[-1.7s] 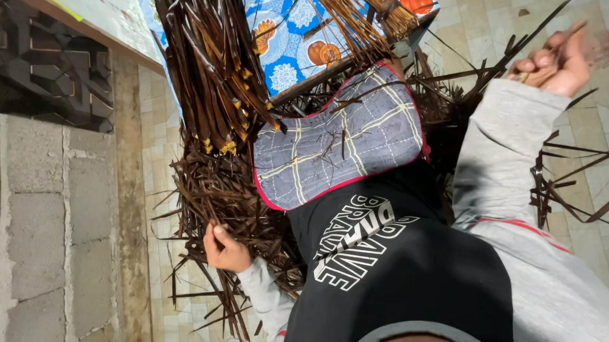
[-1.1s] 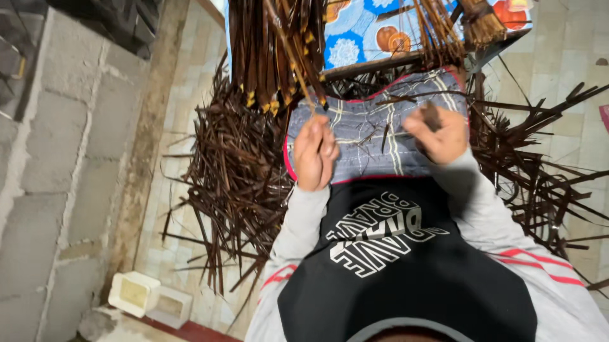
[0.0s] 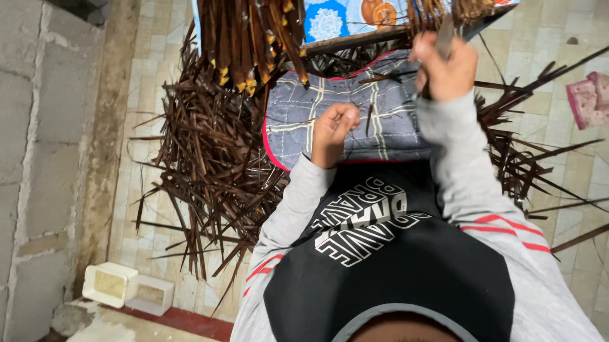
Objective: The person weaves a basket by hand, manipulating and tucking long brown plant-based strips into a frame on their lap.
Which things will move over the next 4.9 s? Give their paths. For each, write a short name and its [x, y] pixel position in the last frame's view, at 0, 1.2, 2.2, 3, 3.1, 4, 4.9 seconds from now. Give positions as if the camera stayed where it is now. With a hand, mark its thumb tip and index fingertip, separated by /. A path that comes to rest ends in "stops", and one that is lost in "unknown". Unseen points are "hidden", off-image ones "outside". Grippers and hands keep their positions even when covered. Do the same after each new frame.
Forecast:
small knife: [444, 40] [463, 39] [411, 75] [414, 82] [419, 79] [392, 116] [387, 118]
long palm leaflet with tan midrib: hidden [273, 19] [323, 40] [380, 53] [429, 93] [389, 40] [455, 49]
left hand: [354, 113]/[356, 114] [284, 29]/[265, 18] [360, 124]/[359, 114] [404, 160]/[417, 145] [415, 168]/[431, 144] [369, 107]/[368, 88] [358, 104]/[367, 91]
right hand: [415, 41]/[415, 48] [461, 57]/[467, 47] [412, 82]/[415, 66] [414, 93]/[416, 87] [415, 88]/[413, 90] [394, 124]/[391, 96] [387, 126]/[386, 100]

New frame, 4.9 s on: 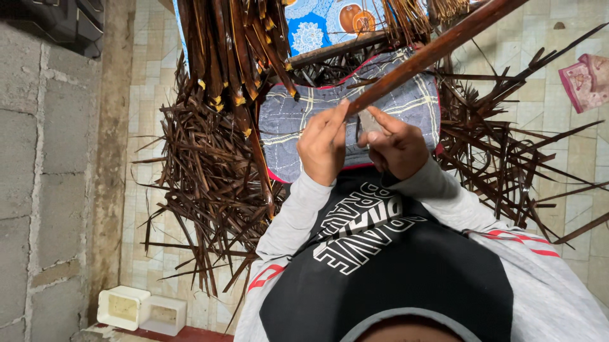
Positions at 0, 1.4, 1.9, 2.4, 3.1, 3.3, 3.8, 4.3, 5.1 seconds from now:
small knife: [370, 126] [415, 98] [443, 92] [507, 78] [581, 86] [560, 86] [361, 93] [359, 118] [422, 98]
long palm leaflet with tan midrib: [428, 55] [433, 82] [421, 90] [374, 106] [349, 88] [318, 101] [329, 89] [328, 97] [238, 108]
left hand: [340, 116]/[346, 103] [304, 159]/[313, 147] [260, 171]/[270, 160] [210, 184]/[213, 170] [164, 185]/[153, 177] [228, 142]/[220, 129] [321, 127]/[316, 101] [324, 120]/[321, 109] [258, 116]/[261, 114]
right hand: [372, 134]/[367, 109] [413, 100]/[403, 108] [442, 88]/[430, 71] [514, 50]/[519, 56] [605, 61]/[603, 64] [560, 77]/[564, 71] [332, 106]/[337, 94] [335, 124]/[338, 124] [387, 110]/[380, 111]

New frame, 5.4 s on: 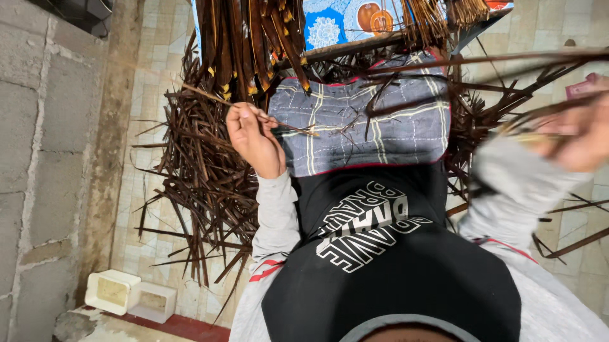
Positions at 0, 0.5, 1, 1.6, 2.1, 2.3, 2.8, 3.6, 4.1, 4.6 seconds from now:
small knife: [533, 131] [508, 112] [489, 98] [456, 71] [362, 101] [352, 118] [344, 121] [354, 135] [382, 111] [354, 133]
long palm leaflet with tan midrib: [217, 98] [211, 68] [239, 63] [313, 65] [344, 80] [346, 75] [364, 59] [402, 76] [388, 78] [390, 75]
left hand: [244, 111]/[250, 112] [265, 116]/[266, 107] [284, 119]/[287, 111] [323, 113]/[329, 103] [346, 140]/[347, 131] [336, 126]/[341, 115] [337, 117]/[338, 110] [346, 132]/[351, 126] stops
right hand: [579, 111]/[588, 95] [593, 117]/[594, 107] [476, 90]/[477, 82] [452, 66]/[433, 52] [366, 99]/[352, 110] [361, 111]/[348, 110] [351, 133]/[343, 97] [365, 145]/[347, 116] [384, 123]/[371, 91] [364, 142]/[343, 120]

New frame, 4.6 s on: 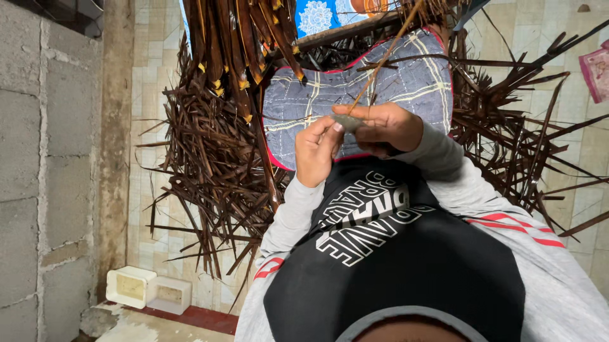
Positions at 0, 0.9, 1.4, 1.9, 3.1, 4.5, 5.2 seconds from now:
small knife: [350, 123] [363, 117] [361, 122] [388, 95] [369, 108] [443, 62] [374, 105]
long palm leaflet with tan midrib: [385, 59] [397, 65] [396, 69] [395, 66] [397, 72] [384, 83] [395, 68]
left hand: [339, 124]/[347, 121] [335, 138]/[342, 132] [333, 143]/[340, 138] [323, 133]/[328, 124] [316, 141]/[322, 134] [276, 159]/[281, 151] [339, 120]/[345, 112]
right hand: [361, 132]/[338, 110] [374, 126]/[351, 99] [372, 130]/[351, 104] [388, 108]/[375, 71] [376, 123]/[358, 92] [434, 80]/[432, 42] [379, 120]/[371, 84]

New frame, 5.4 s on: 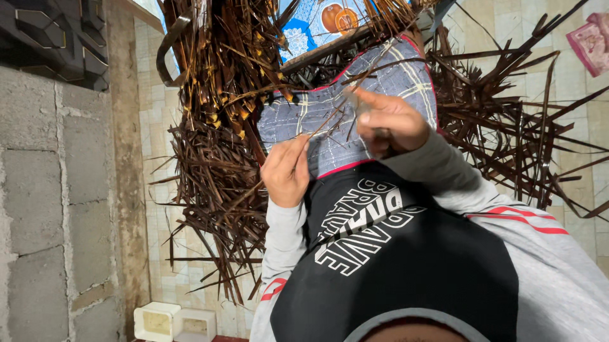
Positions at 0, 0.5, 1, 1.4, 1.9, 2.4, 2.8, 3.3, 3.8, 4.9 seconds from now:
small knife: [361, 106] [333, 135] [381, 92] [355, 112] [406, 67] [496, 59] [392, 99] [335, 138] [341, 135] [341, 138]
long palm leaflet with tan midrib: [355, 87] [337, 117] [345, 98] [341, 110] [343, 99] [331, 92] [310, 101] [336, 121] [344, 118] [351, 122]
left hand: [305, 144]/[310, 137] [305, 143]/[308, 137] [295, 154]/[295, 146] [299, 153]/[299, 147] [270, 165]/[269, 158] [247, 165]/[247, 158] [280, 141]/[280, 133] [325, 136]/[329, 132] [329, 138]/[330, 130] [329, 141]/[334, 135]
right hand: [365, 121]/[348, 87] [342, 144]/[323, 118] [380, 103]/[364, 71] [359, 121]/[341, 92] [404, 82]/[395, 47] [495, 41]/[509, 1] [396, 99]/[388, 77] [343, 144]/[325, 122] [349, 143]/[331, 122] [350, 144]/[336, 126]

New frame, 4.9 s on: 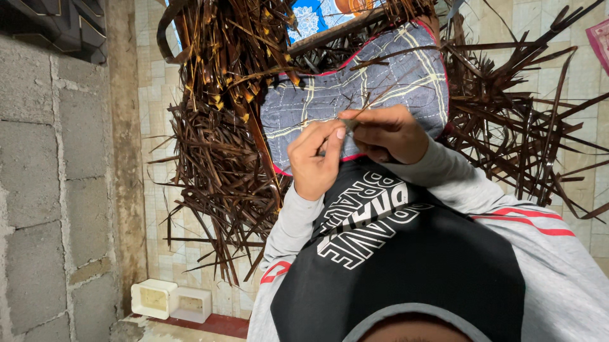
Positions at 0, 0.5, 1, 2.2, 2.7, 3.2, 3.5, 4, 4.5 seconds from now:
small knife: [350, 126] [387, 96] [343, 131] [346, 131] [356, 121] [344, 135] [364, 113] [353, 121] [380, 98]
left hand: [338, 128]/[344, 123] [329, 135]/[335, 130] [333, 131]/[338, 129] [337, 134]/[342, 128] [341, 138]/[348, 132] [334, 137]/[339, 133] [333, 141]/[339, 135] [328, 139]/[333, 134] [320, 150]/[326, 145]
right hand: [359, 132]/[345, 113] [387, 106]/[376, 81] [353, 139]/[342, 121] [353, 138]/[341, 119] [365, 129]/[351, 112] [354, 143]/[341, 127] [374, 117]/[362, 103] [362, 125]/[349, 107] [390, 99]/[376, 83]

